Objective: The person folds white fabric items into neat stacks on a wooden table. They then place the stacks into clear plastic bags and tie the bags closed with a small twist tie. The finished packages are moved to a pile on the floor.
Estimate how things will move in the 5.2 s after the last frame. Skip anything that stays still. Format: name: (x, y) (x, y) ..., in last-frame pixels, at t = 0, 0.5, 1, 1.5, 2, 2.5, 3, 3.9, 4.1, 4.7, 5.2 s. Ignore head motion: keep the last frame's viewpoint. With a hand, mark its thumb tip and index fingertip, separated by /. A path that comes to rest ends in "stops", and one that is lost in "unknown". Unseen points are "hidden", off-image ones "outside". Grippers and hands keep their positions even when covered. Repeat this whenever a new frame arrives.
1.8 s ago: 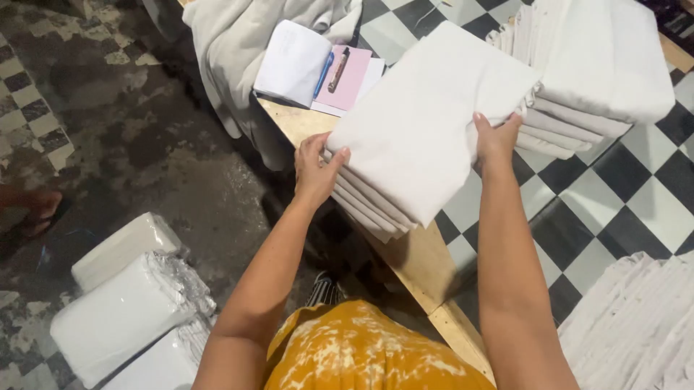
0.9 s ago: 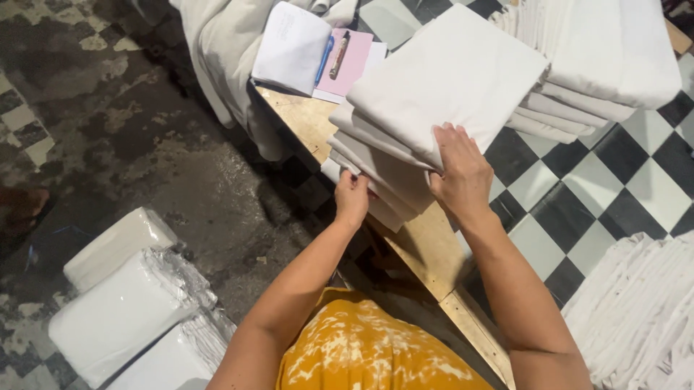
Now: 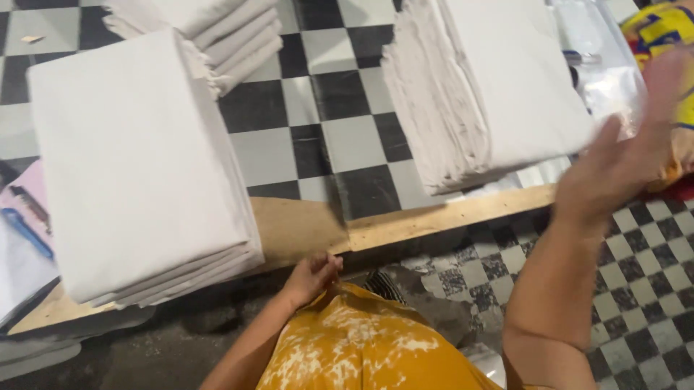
folded white fabric bundle: (515, 76) (515, 76) (511, 73) (515, 78) (509, 80) (493, 81) (448, 127) (329, 165) stops
folded white fabric bundle: hidden hidden hidden hidden hidden hidden hidden (463, 96) (467, 93) (452, 140) (392, 136)
left hand: (339, 262)/(336, 274) (413, 229)/(399, 211) (444, 160)/(452, 166) (452, 177)/(451, 185) (477, 186)/(471, 186) (495, 146)/(487, 141) (441, 206)/(420, 185) (461, 204)/(450, 199) (463, 171)/(444, 171) (438, 220)/(420, 206) (386, 240)/(370, 231)
right hand: (613, 124)/(650, 79) (499, 122)/(502, 92) (562, 151)/(563, 137) (559, 135)/(556, 128) (554, 139)/(549, 134) (542, 116)/(523, 120) (465, 44)/(461, 24) (534, 97)/(529, 96) (550, 139)/(539, 151) (495, 79)/(478, 87) (398, 44)/(391, 23)

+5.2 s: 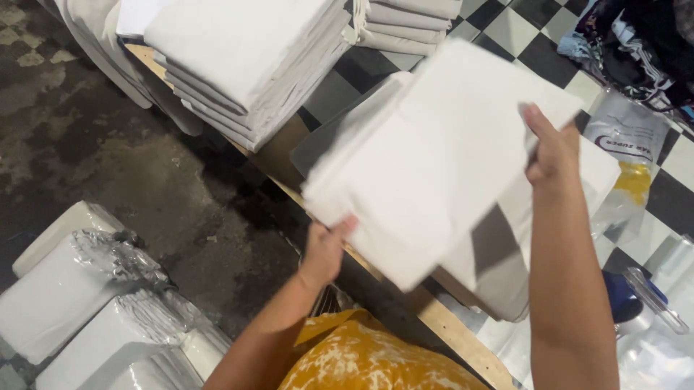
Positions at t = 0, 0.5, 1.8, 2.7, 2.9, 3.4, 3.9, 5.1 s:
folded white fabric bundle: (239, 38) (239, 38) (245, 31) (284, 13) (300, 14) (362, 71) (363, 97) outside
folded white fabric bundle: (439, 163) (403, 154) (402, 35) (402, 35) (402, 35) (402, 35) hidden hidden
folded white fabric bundle: hidden hidden (227, 46) (227, 46) (227, 46) (227, 46) (227, 46) (263, 31)
left hand: (352, 223)/(352, 208) (251, 119)/(241, 114) (226, 149)/(238, 143) (306, 171)/(313, 157) (318, 144)/(335, 159) (272, 84)/(303, 97) (331, 176)/(337, 174) (229, 87)/(233, 89)
right hand: (527, 112)/(543, 95) (467, 137)/(481, 132) (365, 45)/(375, 44) (328, 160)/(332, 159) (355, 139)/(363, 149) (429, 195)/(448, 185) (450, 100)/(468, 101) (260, 111)/(257, 111)

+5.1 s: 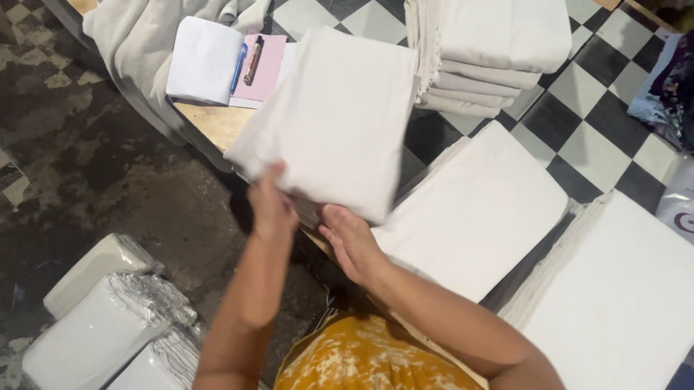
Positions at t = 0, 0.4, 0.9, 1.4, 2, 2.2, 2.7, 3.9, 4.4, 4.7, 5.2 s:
folded white fabric bundle: (331, 119) (387, 155) (471, 188) (454, 199) (470, 204) (470, 204) (470, 204) hidden hidden hidden hidden
folded white fabric bundle: hidden (323, 98) (323, 98) (323, 98) (311, 105) (329, 105) (369, 185) (465, 213) (464, 211) (454, 208) (435, 155)
left hand: (282, 163)/(282, 158) (290, 198)/(333, 196) (356, 237)/(374, 215) (378, 238)/(385, 258) (253, 124)/(243, 120) (272, 139)/(272, 134) (281, 163)/(318, 145) (415, 287)/(413, 283) (388, 259)/(381, 251) (378, 250)/(353, 226) (345, 143)/(346, 147)
right hand: (324, 208)/(315, 198) (383, 196)/(388, 186) (570, 182)/(567, 167) (529, 136)/(541, 144) (358, 196)/(353, 201) (315, 170)/(310, 168) (404, 214)/(409, 195) (539, 137)/(551, 151) (559, 161)/(549, 168) (554, 154)/(542, 168) (534, 156)/(527, 175)

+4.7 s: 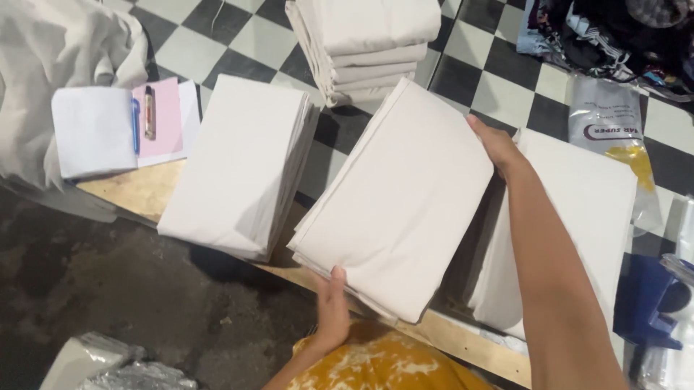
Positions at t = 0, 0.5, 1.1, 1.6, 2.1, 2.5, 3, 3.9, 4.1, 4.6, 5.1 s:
folded white fabric bundle: (396, 200) (357, 157) (336, 142) (368, 168) stops
folded white fabric bundle: (569, 233) (569, 233) (569, 233) (569, 233) (557, 219) (536, 258) (500, 294) (225, 195) (62, 150) (197, 144) (204, 137)
left hand: (338, 269)/(309, 252) (269, 175)/(276, 176) (281, 215)/(260, 204) (269, 279)/(272, 270) (495, 289)/(480, 283) (448, 273)/(441, 265) (386, 325)/(383, 305) (159, 295)/(168, 261) (49, 256)/(58, 228) (188, 215)/(189, 207) (213, 213)/(174, 212)
right hand: (469, 116)/(467, 130) (452, 124)/(456, 141) (428, 97)/(430, 115) (541, 125)/(532, 118) (576, 141)/(587, 139) (593, 194)/(604, 193) (552, 289)/(570, 268) (353, 66)/(355, 35) outside (264, 60)/(269, 55) (297, 77)/(303, 77)

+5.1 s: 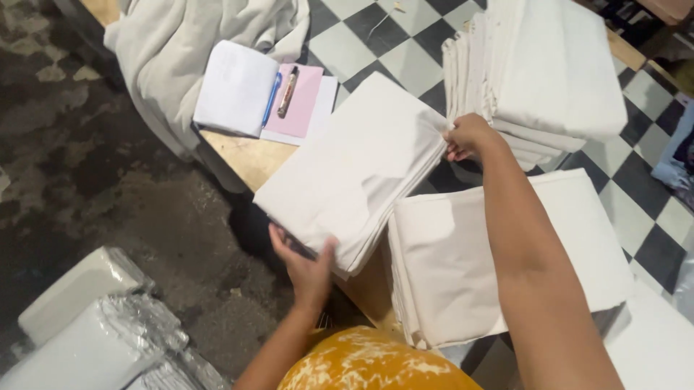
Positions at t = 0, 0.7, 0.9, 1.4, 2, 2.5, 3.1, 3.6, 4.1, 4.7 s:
folded white fabric bundle: (352, 168) (351, 135) stops
folded white fabric bundle: (645, 347) (645, 347) (645, 347) (680, 384) (633, 329) (535, 239) stops
folded white fabric bundle: hidden hidden hidden hidden outside outside (624, 354) outside outside outside
left hand: (330, 243)/(291, 225) (361, 297)/(360, 293) outside outside (521, 353)/(501, 292) (429, 282)/(416, 266) outside/(530, 383) (508, 377)/(507, 383) outside/(493, 389) outside
right hand: (445, 135)/(448, 135) outside outside outside outside (655, 299)/(645, 286) outside/(604, 383) outside outside outside

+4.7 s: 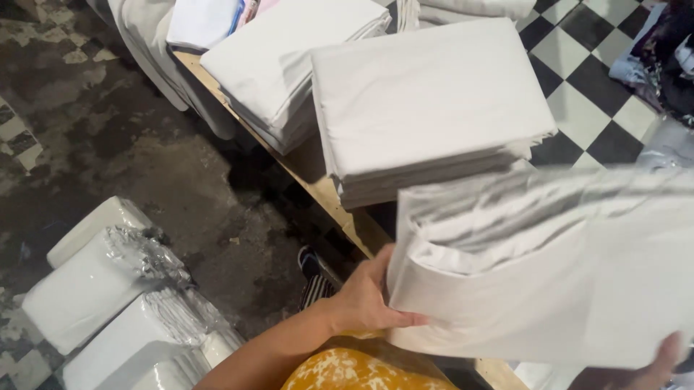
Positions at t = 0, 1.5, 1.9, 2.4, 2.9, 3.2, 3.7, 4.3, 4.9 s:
folded white fabric bundle: (428, 97) (428, 97) (431, 106) (477, 137) (461, 121) (479, 141) (614, 113) (679, 75) (679, 75)
folded white fabric bundle: (542, 271) (295, 15) stops
stack of folded white fabric: (461, 11) (461, 11) (461, 11) (461, 11) (461, 11) (461, 11) (461, 11) outside outside
left hand: (419, 324)/(413, 251) (323, 164)/(335, 176) (332, 125)/(351, 136) (378, 113)/(383, 117) (349, 120)/(363, 130) (357, 134)/(374, 139) (489, 178)/(482, 157) (438, 51)/(424, 46) (433, 54)/(429, 54)
right hand: (666, 337)/(657, 300) (617, 86)/(602, 91) (525, 164)/(511, 163) (526, 262)/(534, 253) (484, 260)/(491, 263) (447, 232)/(439, 226) (616, 200)/(606, 187) (486, 91)/(493, 76) (497, 66)/(518, 63)

